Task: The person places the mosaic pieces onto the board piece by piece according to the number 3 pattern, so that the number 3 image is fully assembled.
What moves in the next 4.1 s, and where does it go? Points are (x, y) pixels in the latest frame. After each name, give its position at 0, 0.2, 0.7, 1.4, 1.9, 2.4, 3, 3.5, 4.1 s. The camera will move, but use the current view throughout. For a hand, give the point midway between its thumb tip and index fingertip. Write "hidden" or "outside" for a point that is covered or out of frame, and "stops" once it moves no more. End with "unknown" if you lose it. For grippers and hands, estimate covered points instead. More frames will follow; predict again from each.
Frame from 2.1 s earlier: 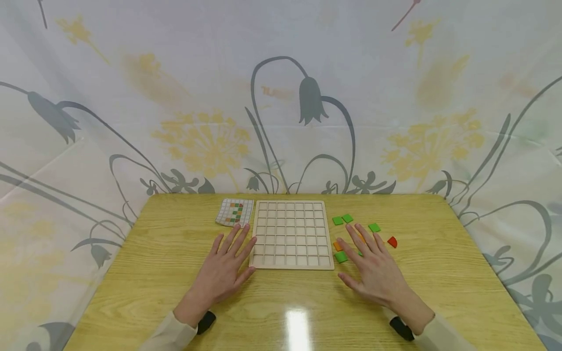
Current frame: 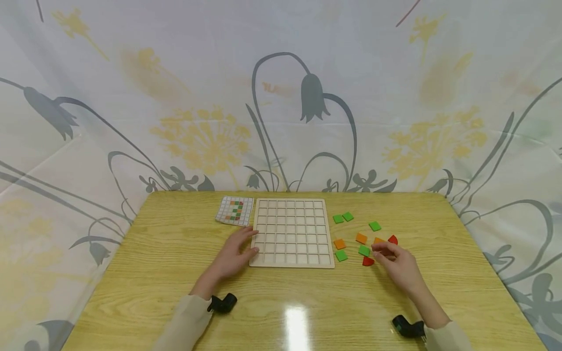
red quarter-circle mosaic piece: (368, 261) (368, 261) (368, 261) (367, 263) (366, 263) (365, 262) (364, 263) (368, 266) (372, 245)
right hand: (373, 248) (371, 252) (368, 258) (367, 262) (366, 262) (366, 261) (364, 262) (367, 267) (365, 246)

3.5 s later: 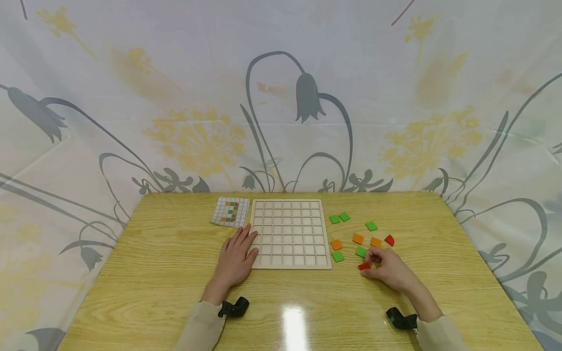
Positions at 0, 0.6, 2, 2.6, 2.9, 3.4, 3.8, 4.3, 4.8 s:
red quarter-circle mosaic piece: (364, 266) (369, 245) (312, 215) (300, 210) (303, 208) (301, 209) (299, 209) (297, 210) (296, 213)
right hand: (364, 267) (362, 246) (312, 213) (304, 205) (306, 205) (303, 205) (301, 206) (298, 209) (298, 212)

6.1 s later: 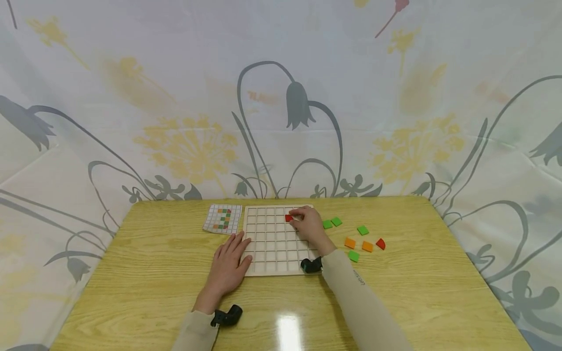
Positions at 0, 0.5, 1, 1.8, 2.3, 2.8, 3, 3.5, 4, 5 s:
green square mosaic piece: (336, 221) (336, 221) (336, 221) (336, 221) (336, 221) (335, 222) (336, 222) (337, 220) (338, 218) (311, 217)
right hand: (291, 218) (296, 214) (319, 208) (339, 212) (339, 218) (337, 219) (336, 220) (337, 219) (338, 215) (310, 216)

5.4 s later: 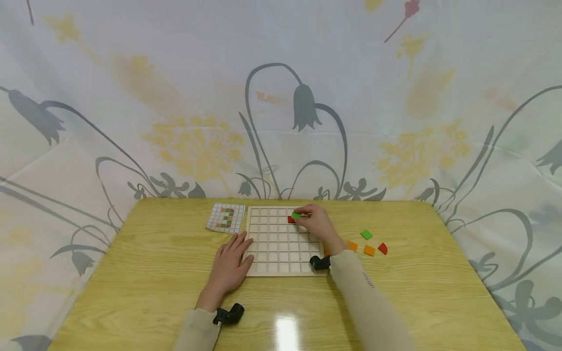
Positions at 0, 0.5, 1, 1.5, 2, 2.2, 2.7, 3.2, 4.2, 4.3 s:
green square mosaic piece: (297, 215) (285, 217) stops
right hand: (296, 216) (285, 217) (283, 219) (284, 220) (284, 219) (284, 219) (284, 219) (286, 216) (311, 207) (317, 208)

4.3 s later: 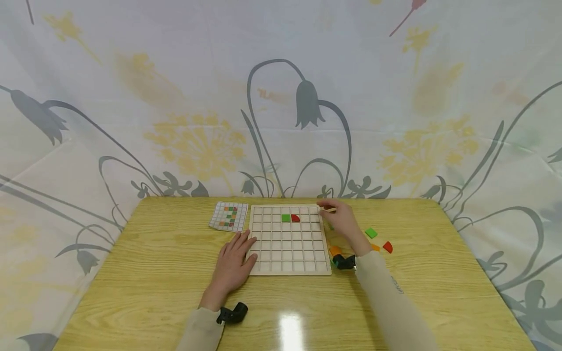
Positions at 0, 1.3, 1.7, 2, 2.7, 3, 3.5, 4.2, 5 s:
orange square mosaic piece: (356, 245) (356, 245) (356, 245) (356, 245) (352, 239) (343, 234) (325, 227) (299, 221) (281, 218)
right hand: (320, 207) (357, 241) (357, 243) (357, 242) (351, 239) (342, 234) (324, 228) (298, 221) (283, 217)

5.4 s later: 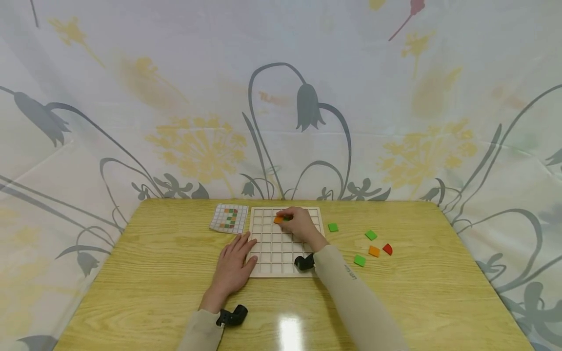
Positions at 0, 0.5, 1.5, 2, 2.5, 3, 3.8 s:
right hand: (280, 219) (279, 219) (280, 220) (285, 214) (298, 211) (321, 215) (343, 240)

